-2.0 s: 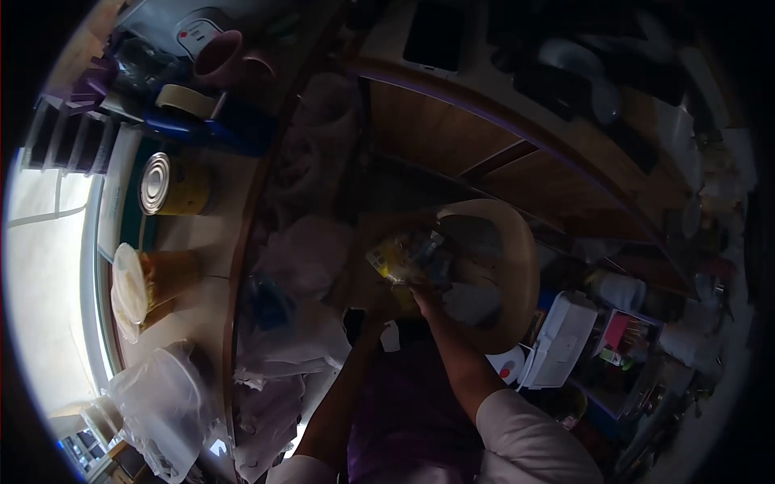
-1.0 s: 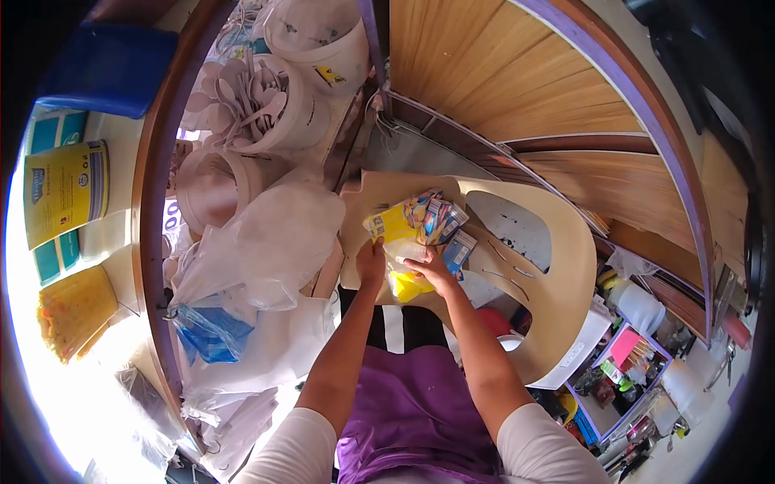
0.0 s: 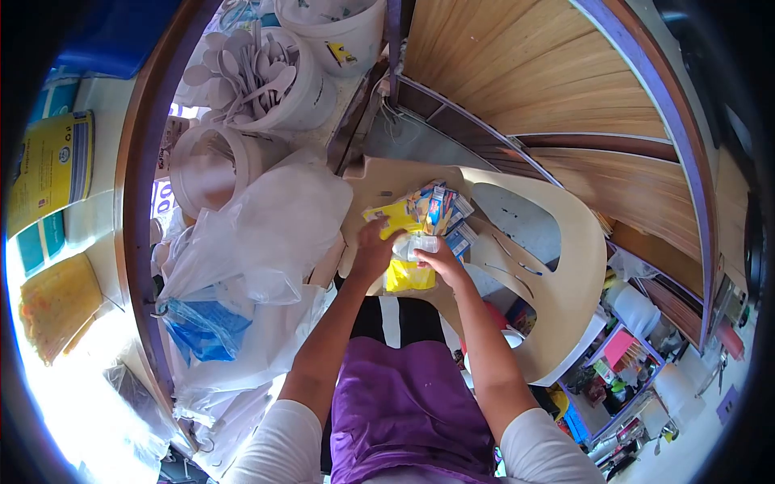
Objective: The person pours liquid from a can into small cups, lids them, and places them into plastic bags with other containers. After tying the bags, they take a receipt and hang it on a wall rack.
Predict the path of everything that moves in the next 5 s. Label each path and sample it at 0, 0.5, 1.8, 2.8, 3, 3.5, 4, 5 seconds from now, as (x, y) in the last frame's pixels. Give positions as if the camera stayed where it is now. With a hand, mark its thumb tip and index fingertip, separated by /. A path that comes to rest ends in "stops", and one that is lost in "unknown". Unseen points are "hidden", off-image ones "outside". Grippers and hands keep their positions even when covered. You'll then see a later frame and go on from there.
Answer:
yellow and clear plastic packet of cups: (407, 247) (407, 251) (410, 254) (428, 271) stops
left hand: (395, 251)/(403, 232) (399, 262)/(403, 242) (425, 283)/(402, 253) (363, 366)/(364, 347) (401, 376)/(397, 354) (483, 370)/(480, 357) (454, 222)/(425, 205) (630, 409)/(636, 370)
right hand: (414, 251)/(420, 238) (419, 250)/(424, 240) (410, 307)/(437, 269) unknown

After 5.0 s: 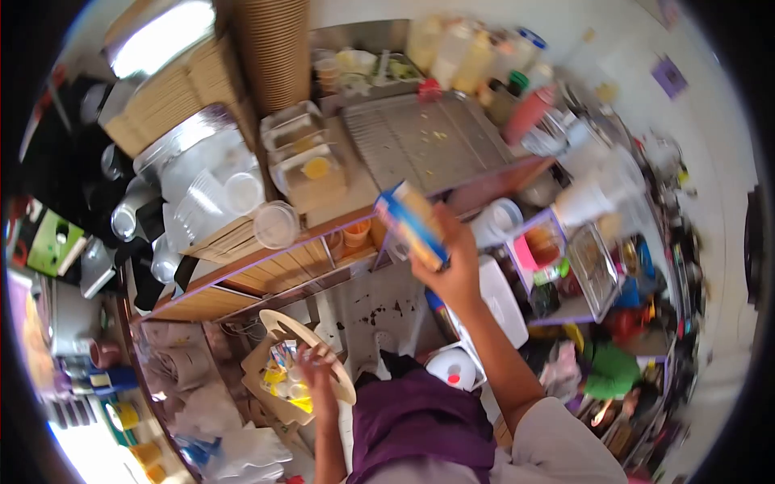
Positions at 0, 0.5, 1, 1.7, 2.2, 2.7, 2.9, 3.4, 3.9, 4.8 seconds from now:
blue cheese box: (412, 226) (490, 402) (565, 469) outside outside (574, 398) (559, 393) hidden hidden hidden
left hand: (319, 364)/(301, 346) (474, 407)/(471, 369) (573, 470)/(567, 464) outside outside (559, 399)/(576, 386) (547, 397)/(560, 378) outside outside unknown
right hand: (416, 257)/(437, 211) (501, 414)/(512, 380) (561, 459)/(556, 448) outside outside outside outside outside outside outside

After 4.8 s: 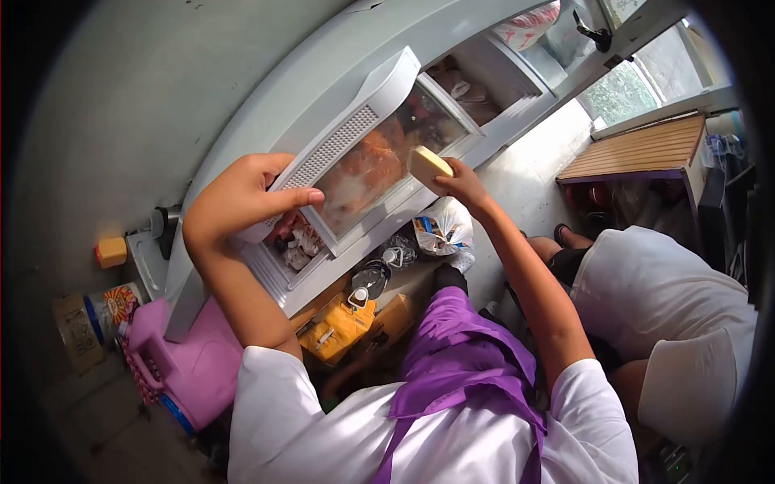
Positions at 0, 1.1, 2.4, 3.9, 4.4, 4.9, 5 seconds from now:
white chest freezer lid: (327, 103) (386, 150) hidden hidden hidden hidden hidden
left hand: (317, 200)/(311, 197) (406, 248)/(397, 234) (576, 477)/(580, 477) (643, 421)/(646, 418) (653, 404)/(652, 400) (691, 366)/(695, 357) (652, 393)/(652, 388)
right hand: (432, 180)/(433, 169) (495, 322)/(492, 313) (500, 455)/(495, 453) (595, 450)/(597, 448) (629, 417)/(628, 415) (619, 381)/(609, 385) (626, 388)/(618, 391)

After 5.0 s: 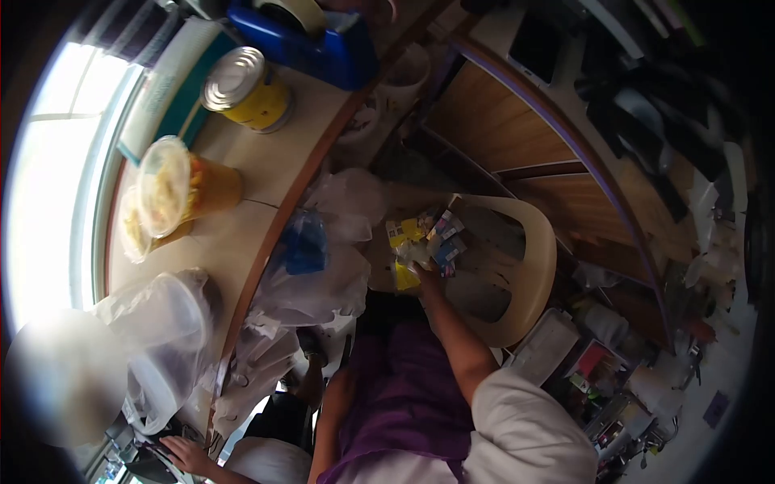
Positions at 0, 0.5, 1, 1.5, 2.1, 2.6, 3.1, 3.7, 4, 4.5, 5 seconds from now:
yellow milk can: (247, 90) (247, 90) (247, 90) (256, 89) (254, 167) (228, 364) (228, 389) (227, 403) stops
small clear cup with hinged lid: hidden (338, 376) (223, 441) (209, 434) (157, 387) (190, 365) (211, 382) (216, 382) (220, 380) stops
small clear cup with hinged lid: hidden (344, 355) (230, 281) (191, 235) stops
small clear cup with hinged lid: hidden (342, 354) (232, 287) (192, 239) stops
left hand: (348, 379)/(344, 368) (351, 402)/(312, 368) (235, 457)/(203, 424) (237, 463)/(192, 408) (191, 415)/(128, 357) (221, 388)/(160, 338) (241, 404)/(185, 361) (247, 404)/(190, 359) (250, 402)/(194, 356) stops
right hand: (410, 263)/(428, 257) (357, 366)/(336, 332) (221, 325)/(196, 282) (233, 154)/(267, 81) (217, 254)/(208, 142) (255, 424)/(153, 357) (261, 440)/(160, 385) (262, 453)/(159, 397) (264, 453)/(155, 388) (269, 450)/(161, 380) (270, 453)/(163, 384)

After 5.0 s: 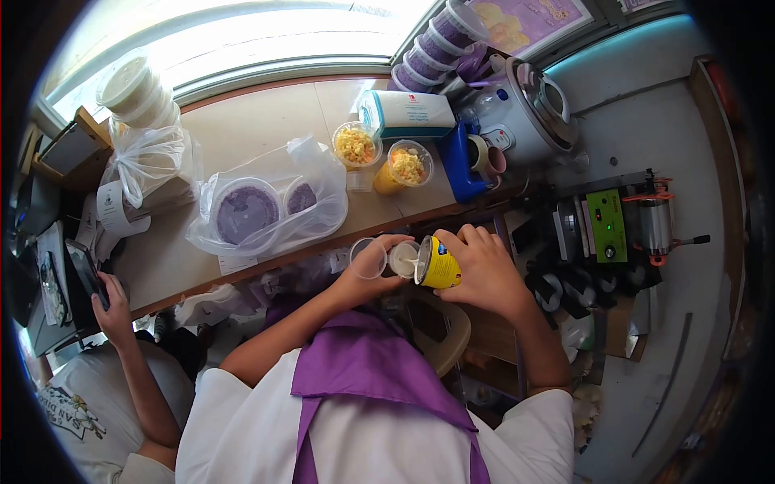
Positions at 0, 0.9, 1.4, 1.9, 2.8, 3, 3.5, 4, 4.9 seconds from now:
yellow milk can: (437, 263) (455, 259) (461, 253) (459, 209) (442, 182) stops
small clear cup with hinged lid: (404, 259) (418, 253) (420, 245) (425, 211) (359, 248) (351, 255) (310, 262) (301, 261) (286, 277)
left hand: (406, 281)/(410, 240) (420, 275)/(423, 235) (423, 266)/(425, 226) (434, 240)/(427, 192) (367, 273)/(354, 229) (352, 278)/(336, 233) (327, 286)/(304, 238) (317, 286)/(293, 238) (268, 284)/(272, 259)
right hand: (445, 290)/(443, 236) (458, 287)/(461, 235) (457, 283)/(465, 230) (441, 224)/(469, 192) (289, 306)/(281, 274) (279, 294)/(283, 267) (318, 243)/(316, 235) (311, 239)/(304, 243) (291, 255)/(286, 261)

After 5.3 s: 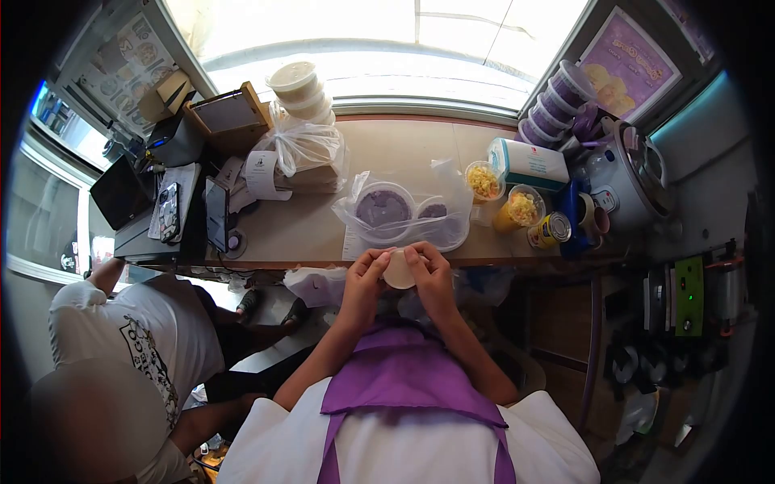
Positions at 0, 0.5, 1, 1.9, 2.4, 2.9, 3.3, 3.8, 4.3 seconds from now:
small clear cup with hinged lid: (400, 269) (434, 190) (437, 219) stops
small clear cup with hinged lid: (520, 218) (520, 218) (520, 218) (520, 218) (520, 218) (508, 244) (513, 251) (504, 286) (560, 253)
small clear cup with hinged lid: (518, 221) (518, 221) (518, 221) (518, 221) (518, 221) (506, 247) (510, 253) (527, 242) (531, 238)
left hand: (384, 253)/(394, 250) (381, 319)/(388, 303) (348, 323)/(347, 326) (363, 313)/(365, 312) (372, 337)/(371, 327) (486, 266)/(480, 234) (489, 267)/(476, 241) (466, 312)/(466, 280) (514, 286)/(515, 246)
right hand: (410, 250)/(404, 256) (454, 175)/(427, 187) (437, 207)/(437, 208) (525, 272)/(517, 269) (509, 251)/(512, 241) (484, 253)/(485, 248) (496, 250)/(494, 250) (504, 251)/(520, 240) (537, 233)/(568, 229)

